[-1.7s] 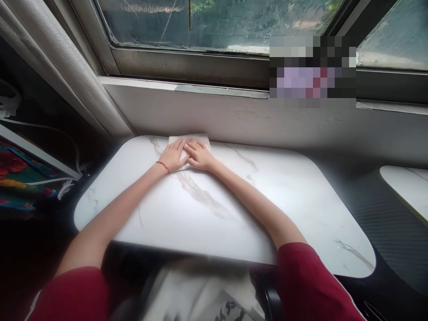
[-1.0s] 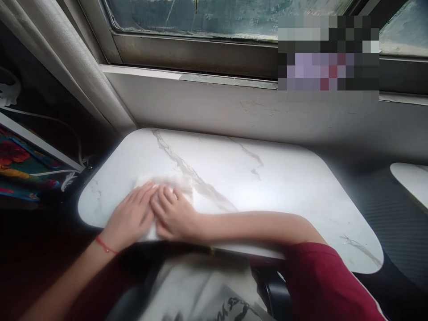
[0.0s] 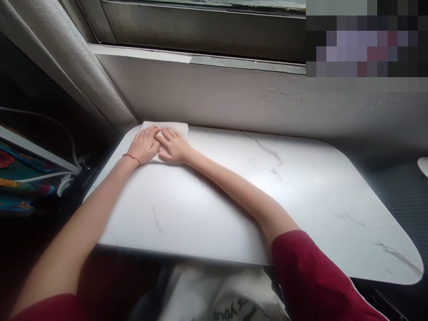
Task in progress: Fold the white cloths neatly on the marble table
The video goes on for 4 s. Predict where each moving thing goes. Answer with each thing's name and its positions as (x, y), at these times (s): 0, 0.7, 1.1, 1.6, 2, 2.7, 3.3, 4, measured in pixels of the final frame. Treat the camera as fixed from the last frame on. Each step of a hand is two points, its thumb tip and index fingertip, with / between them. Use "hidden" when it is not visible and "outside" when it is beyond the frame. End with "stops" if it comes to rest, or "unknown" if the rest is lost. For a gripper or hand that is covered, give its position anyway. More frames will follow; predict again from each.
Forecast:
folded white cloth: (164, 140) (151, 138) (142, 168) (169, 202) (191, 168) (195, 134) (208, 180) (248, 196)
left hand: (157, 141)/(159, 130) (141, 137)/(148, 130) (137, 169)/(142, 155) (162, 204)/(166, 180) (184, 166)/(186, 152) (192, 133)/(190, 124) (206, 177)/(203, 163) (250, 195)/(248, 173)
right hand: (158, 150)/(156, 135) (142, 148)/(143, 134) (137, 181)/(137, 162) (164, 221)/(160, 195) (185, 179)/(183, 160) (192, 142)/(189, 129) (207, 191)/(203, 173) (257, 209)/(245, 184)

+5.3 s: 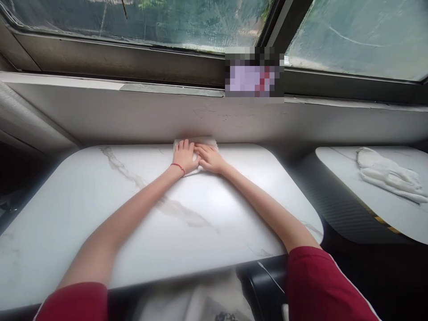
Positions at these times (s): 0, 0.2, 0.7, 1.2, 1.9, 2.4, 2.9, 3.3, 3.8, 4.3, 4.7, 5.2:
folded white cloth: (196, 154) (196, 154) (216, 201) (253, 206) (255, 162) (257, 152) (258, 151) (270, 174) (267, 208) (235, 163) (227, 153) (228, 153)
left hand: (198, 155)/(193, 147) (198, 156)/(193, 147) (221, 205)/(213, 182) (258, 215)/(251, 189) (260, 165)/(252, 152) (261, 153)/(254, 143) (261, 154)/(254, 144) (274, 179)/(266, 162) (273, 223)/(267, 195) (238, 170)/(232, 155) (230, 156)/(224, 144) (230, 155)/(224, 146)
right hand: (199, 160)/(192, 151) (200, 160)/(192, 151) (224, 212)/(211, 191) (260, 221)/(247, 198) (261, 169)/(251, 159) (263, 156)/(252, 149) (263, 155)/(253, 149) (276, 183)/(265, 168) (274, 231)/(267, 201) (239, 175)/(230, 158) (230, 160)/(223, 148) (231, 160)/(223, 149)

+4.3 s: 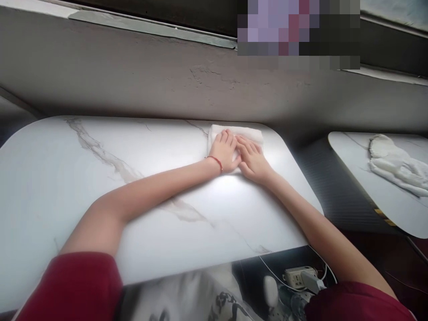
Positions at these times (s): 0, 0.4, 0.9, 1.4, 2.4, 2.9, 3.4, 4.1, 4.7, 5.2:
folded white cloth: (235, 147) (227, 134) (228, 134) (226, 143) (187, 191) (160, 147) (151, 133) (152, 137) (149, 192) (107, 241)
left hand: (238, 156)/(233, 136) (230, 137)/(224, 123) (230, 137)/(224, 125) (229, 150)/(223, 133) (187, 198)/(185, 171) (161, 154)/(157, 135) (152, 137)/(149, 122) (151, 143)/(147, 125) (146, 201)/(145, 173) (105, 249)/(104, 213)
right hand: (239, 161)/(230, 141) (230, 143)/(222, 128) (230, 143)/(222, 129) (231, 156)/(222, 138) (189, 210)/(179, 181) (163, 162)/(153, 143) (154, 145)/(145, 129) (155, 148)/(146, 132) (150, 210)/(139, 182) (110, 267)/(95, 230)

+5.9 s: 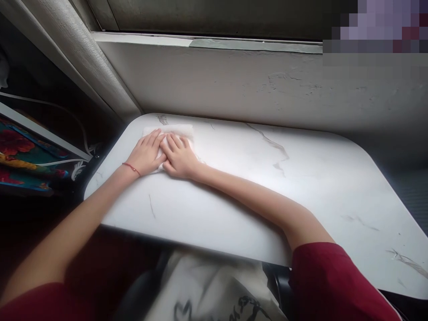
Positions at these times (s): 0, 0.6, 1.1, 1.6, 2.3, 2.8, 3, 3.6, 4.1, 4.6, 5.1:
folded white cloth: (167, 146) (162, 127) (153, 125) (140, 150) (163, 197) (187, 173) (195, 156) (204, 138) (203, 135) (204, 152) (222, 208)
left hand: (166, 152)/(166, 135) (160, 131)/(160, 118) (150, 127)/(152, 116) (136, 154)/(141, 139) (155, 199)/(164, 175) (182, 171)/(188, 147) (191, 155)/(194, 135) (204, 137)/(202, 120) (203, 130)/(200, 116) (207, 150)/(202, 131) (223, 208)/(224, 179)
right hand: (164, 160)/(161, 143) (159, 136)/(157, 124) (151, 132)/(149, 120) (138, 164)/(136, 145) (155, 214)/(155, 191) (182, 182)/(177, 162) (189, 165)/(186, 146) (201, 146)/(208, 126) (200, 143)/(208, 123) (205, 163)/(211, 140) (217, 226)/(226, 186)

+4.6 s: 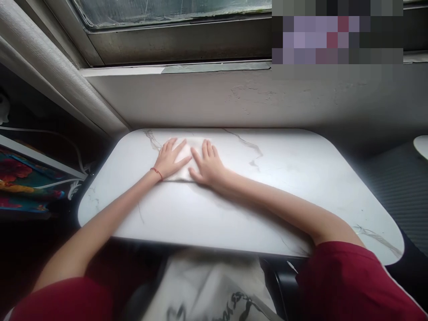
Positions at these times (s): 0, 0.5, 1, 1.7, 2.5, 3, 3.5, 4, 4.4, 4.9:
folded white cloth: (188, 160) (205, 208) (214, 150) (223, 139) (223, 141) (257, 198) (273, 175) (275, 142) stops
left hand: (190, 157)/(185, 141) (205, 207)/(205, 181) (214, 151)/(211, 135) (225, 139)/(222, 125) (228, 143)/(224, 127) (264, 202)/(259, 172) (280, 179)/(275, 155) (279, 143)/(272, 126) (281, 139)/(274, 123) (281, 138)/(274, 123)
right hand: (189, 169)/(193, 148) (202, 225)/(207, 187) (212, 158)/(217, 139) (223, 145)/(227, 129) (225, 148)/(230, 131) (262, 208)/(265, 179) (279, 184)/(281, 161) (277, 147)/(280, 132) (281, 144)/(282, 130) (281, 143)/(281, 129)

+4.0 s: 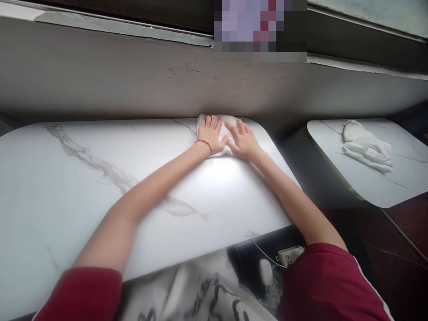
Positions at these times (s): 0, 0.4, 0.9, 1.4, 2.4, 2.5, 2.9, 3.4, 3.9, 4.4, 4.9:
folded white cloth: (223, 136) (224, 133) (222, 132) (226, 139) (264, 167) (258, 155) (239, 134) (234, 131) (230, 143) (226, 200) (198, 195)
left hand: (226, 136)/(219, 119) (228, 132)/(220, 116) (227, 132)/(220, 116) (232, 141)/(224, 123) (272, 173)/(264, 148) (266, 163)/(258, 141) (243, 139)/(236, 121) (237, 135)/(230, 118) (234, 149)/(228, 129) (230, 211)/(224, 180) (204, 203)/(195, 174)
right hand: (225, 140)/(226, 125) (228, 136)/(227, 122) (228, 135)/(227, 122) (233, 144)/(232, 129) (272, 170)/(269, 152) (265, 160)/(263, 144) (243, 136)/(242, 124) (238, 132)/(236, 120) (236, 147)/(236, 132) (234, 209)/(233, 180) (207, 199)/(204, 173)

